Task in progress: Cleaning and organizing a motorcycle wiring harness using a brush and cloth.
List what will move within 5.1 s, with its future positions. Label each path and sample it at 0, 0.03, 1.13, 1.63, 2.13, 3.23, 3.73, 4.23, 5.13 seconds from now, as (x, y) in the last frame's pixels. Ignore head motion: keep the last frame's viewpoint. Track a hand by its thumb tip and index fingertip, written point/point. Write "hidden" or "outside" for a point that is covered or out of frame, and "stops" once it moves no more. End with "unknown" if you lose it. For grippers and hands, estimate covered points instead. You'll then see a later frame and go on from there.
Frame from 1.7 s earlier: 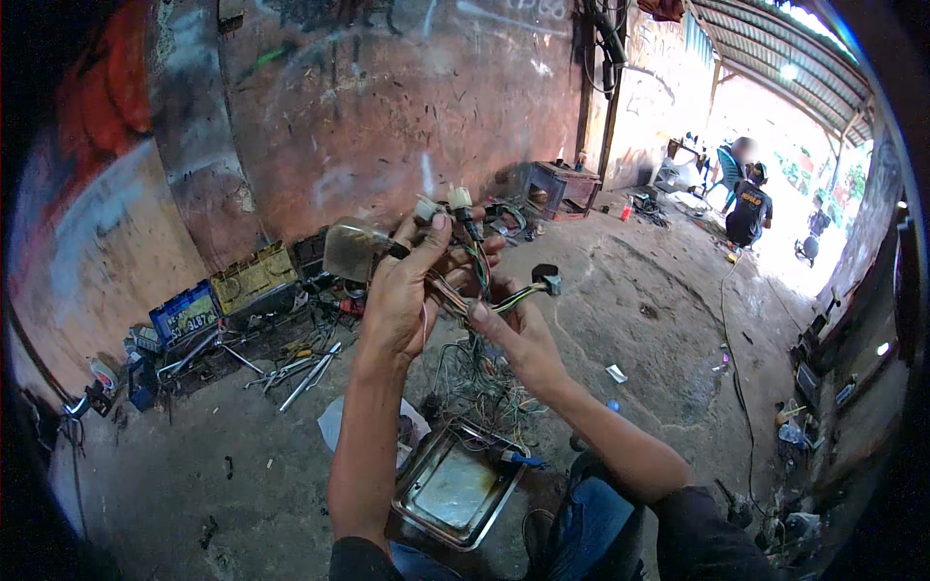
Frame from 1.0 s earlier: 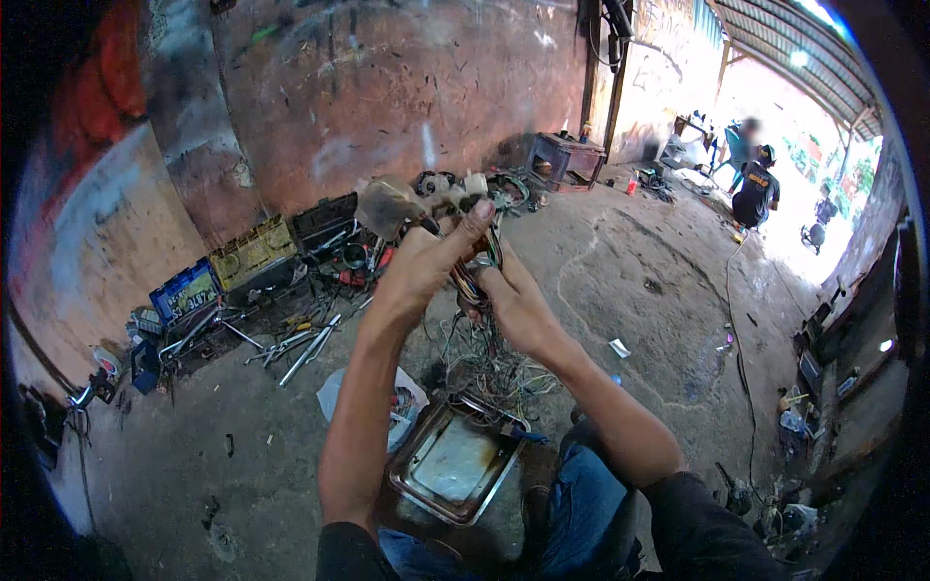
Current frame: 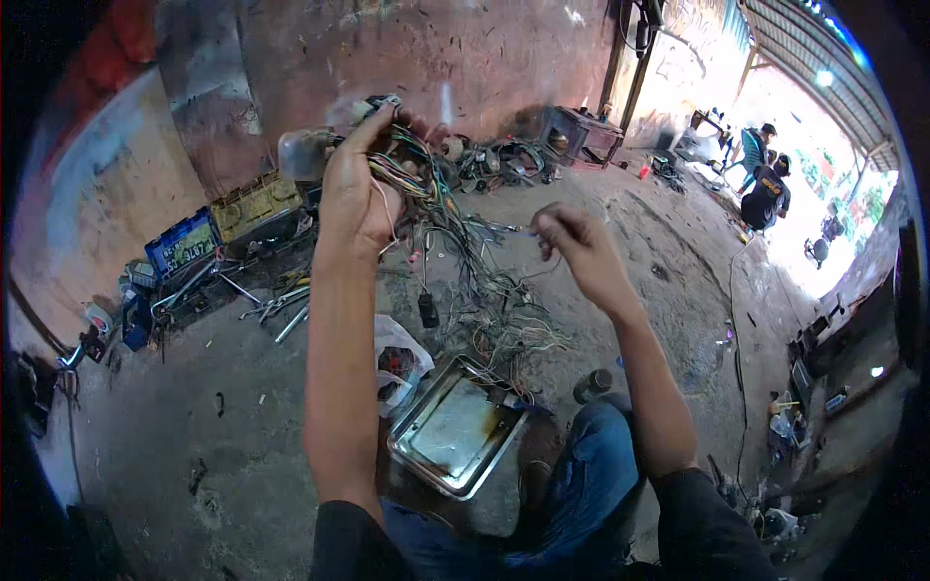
multicolored motorcycle wiring harness: (462, 240) (461, 239) hidden hidden hidden (528, 308) (488, 305) (477, 300) (545, 179)
left hand: (388, 110)/(396, 115) (381, 109)/(388, 113) (476, 276)/(473, 255) unknown
right hand: (536, 229)/(531, 236) (543, 218)/(537, 227) (554, 210)/(552, 207) unknown

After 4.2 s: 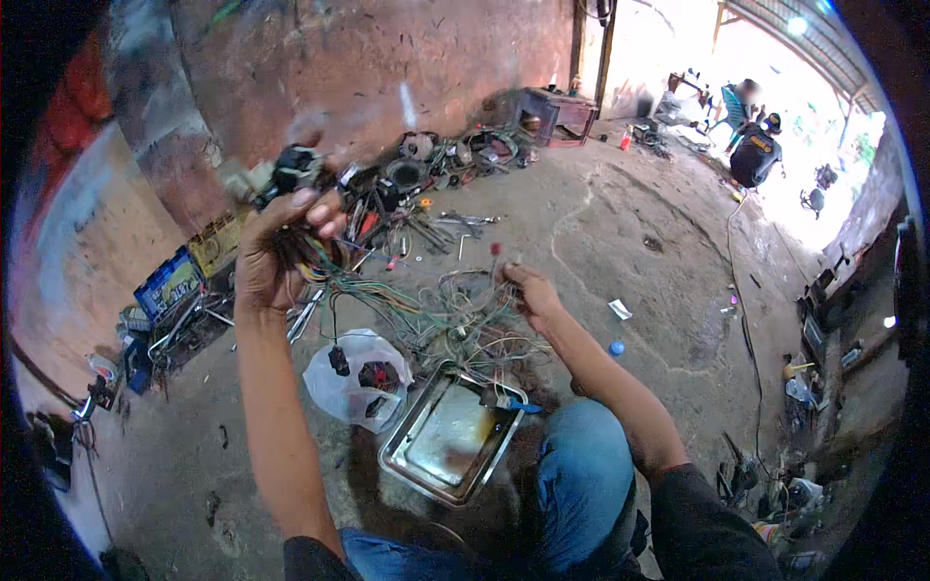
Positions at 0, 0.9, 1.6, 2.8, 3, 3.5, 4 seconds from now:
multicolored motorcycle wiring harness: (407, 305) (454, 163) (446, 155) (361, 371) (403, 441) (388, 417) (388, 432)
left hand: (299, 193)/(332, 163) (251, 163)/(258, 142) (277, 139)/(283, 127) (186, 235)/(208, 206) (194, 393)/(204, 353) (176, 469)/(178, 443) (192, 466)/(189, 432)
right hand: (503, 270)/(496, 273) (616, 78)/(611, 74) (631, 60)/(624, 59) (555, 362)/(554, 348) (504, 454)/(492, 441) (516, 314)/(516, 305) (436, 334)/(451, 330)

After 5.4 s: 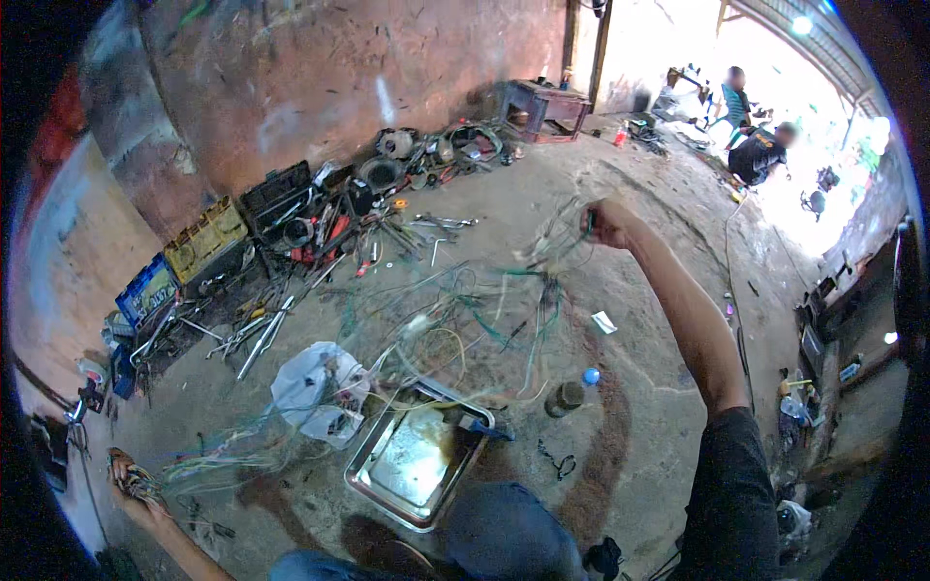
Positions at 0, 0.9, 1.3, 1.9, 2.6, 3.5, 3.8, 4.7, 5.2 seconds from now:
multicolored motorcycle wiring harness: (414, 334) (535, 267) (603, 299) (607, 296) (455, 314) (342, 359) (328, 359) (245, 423) (292, 404)
plastic bottle with blue cap: (571, 394) (571, 394) (571, 394) (571, 394) (571, 394) (640, 404) (645, 465) (633, 473) (622, 481)
left hand: (114, 470)/(111, 457) (97, 389)/(104, 381) (78, 372)/(85, 364) (49, 300)/(56, 290) (162, 315)/(167, 315) (137, 376)/(140, 356) (130, 366)/(133, 344) (115, 376)/(110, 310) (109, 375)/(104, 318)
right hand: (584, 204)/(582, 213) (777, 107)/(765, 104) (831, 133)/(823, 122) (827, 108)/(818, 111) (615, 266)/(622, 267) (619, 414)/(639, 405) (626, 458)/(638, 454) (360, 337)/(367, 319) (354, 273)/(371, 259)

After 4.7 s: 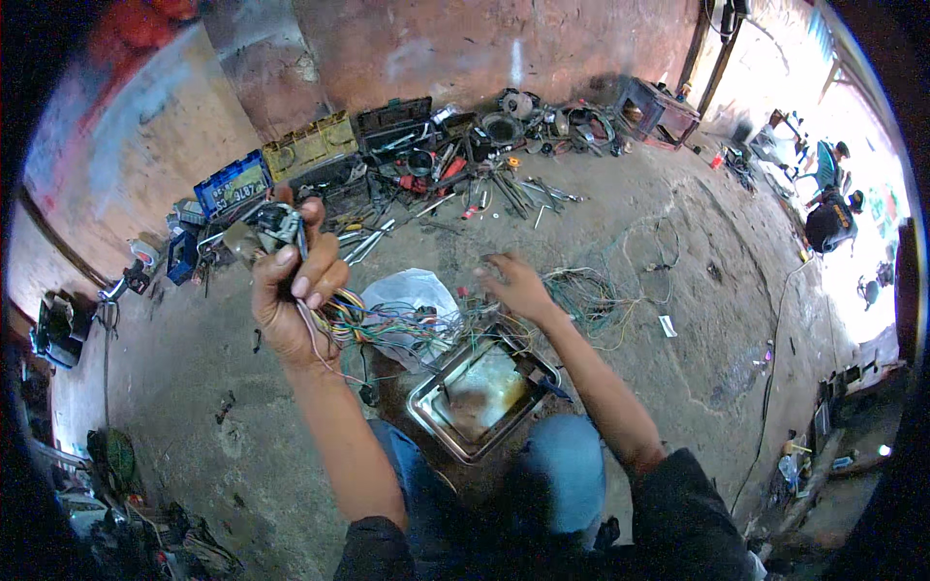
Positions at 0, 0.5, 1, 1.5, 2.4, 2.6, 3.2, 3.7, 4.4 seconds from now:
multicolored motorcycle wiring harness: (436, 328) (446, 320) (496, 284) (504, 234) (485, 273) (491, 264) (496, 283) (445, 343) (454, 341)
left hand: (280, 257)/(281, 187) (271, 255)/(267, 194) (396, 217)/(350, 158) (211, 273)/(218, 219) (269, 233)/(287, 207) (269, 235)/(283, 215) (333, 190)/(345, 186) (309, 281)/(320, 276) (322, 297)/(336, 291)
right hand: (483, 275)/(489, 260) (507, 219)/(520, 210) (527, 116)/(530, 91) (643, 112)/(643, 121) (571, 212)/(552, 218) (610, 193)/(585, 198) (551, 260)/(555, 265) (489, 348)/(483, 332) (521, 331)/(516, 332)

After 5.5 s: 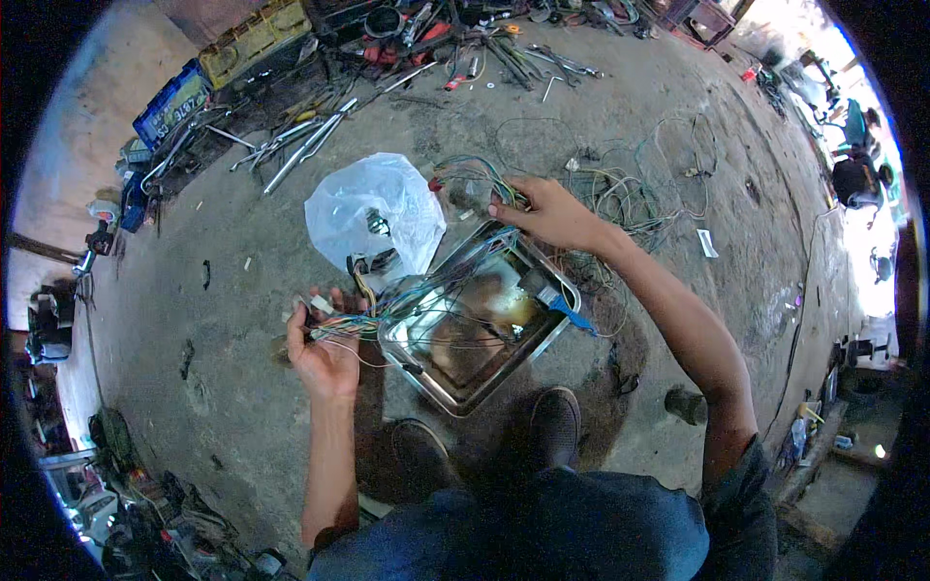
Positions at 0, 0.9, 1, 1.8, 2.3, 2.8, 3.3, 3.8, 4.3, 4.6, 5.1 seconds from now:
multicolored motorcycle wiring harness: (443, 283) (473, 360) (472, 360) (454, 375) (422, 341) (382, 327) (372, 332) (380, 334) (384, 336) (381, 338) (361, 342)
left hand: (295, 308)/(303, 299) (338, 340)/(352, 322) (338, 339)/(353, 319) (346, 325)/(369, 292) (311, 289)/(332, 272) (260, 284)/(274, 257) (236, 299)/(252, 269) (237, 307)/(247, 285) (233, 311)/(243, 285) (234, 314)/(241, 292) (231, 324)/(229, 301)
right hand: (497, 210)/(501, 197) (545, 301)/(553, 292) (546, 301)/(554, 291) (422, 347)/(415, 338) (342, 249)/(357, 259) (445, 336)/(435, 306) (463, 328)/(454, 308) (462, 315)/(457, 304) (460, 303)/(454, 300) (468, 301)/(461, 290) (446, 321)/(441, 275)

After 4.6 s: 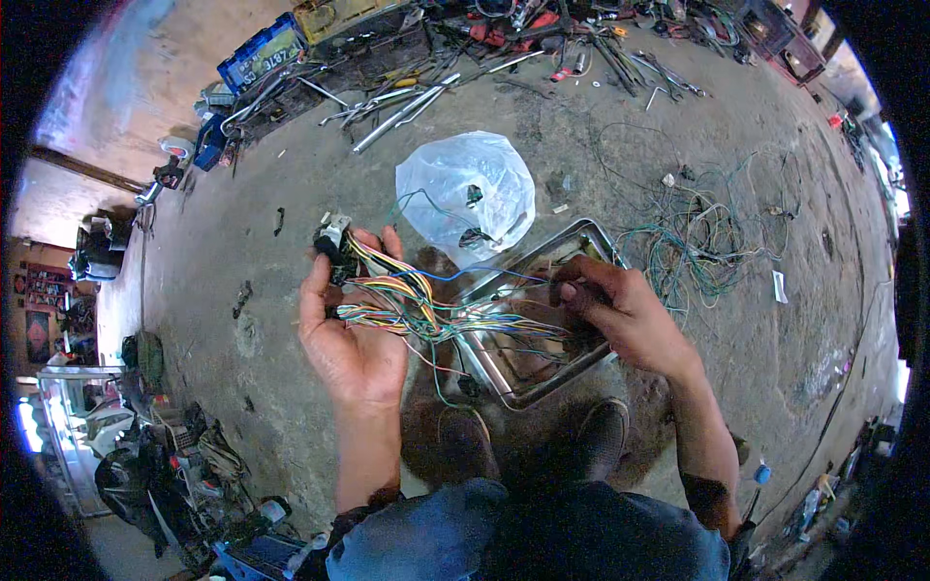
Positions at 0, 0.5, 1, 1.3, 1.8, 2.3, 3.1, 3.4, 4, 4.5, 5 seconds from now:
multicolored motorcycle wiring harness: (472, 317) (453, 317) (455, 318) (459, 315) (468, 297) (483, 292) (496, 295) (497, 301) (496, 313) (521, 350) (525, 362)
left hand: (316, 262)/(329, 241) (313, 273)/(315, 248) (300, 289)/(302, 258) (288, 301)/(298, 264) (288, 291)/(306, 255) (317, 287)/(342, 247) (326, 269)/(368, 232) (334, 266)/(373, 239) (343, 296)/(365, 284) (338, 310)/(360, 304) (349, 309)/(371, 310)
right hand: (566, 295)/(557, 283) (543, 312)/(546, 264) (459, 390)/(488, 273) (485, 351)/(495, 298) (498, 311)/(507, 298) (529, 307)/(528, 290) (518, 349)/(527, 287) (526, 335)/(522, 311) (581, 328)/(568, 291) (612, 380)/(615, 373) (648, 342)/(648, 355)

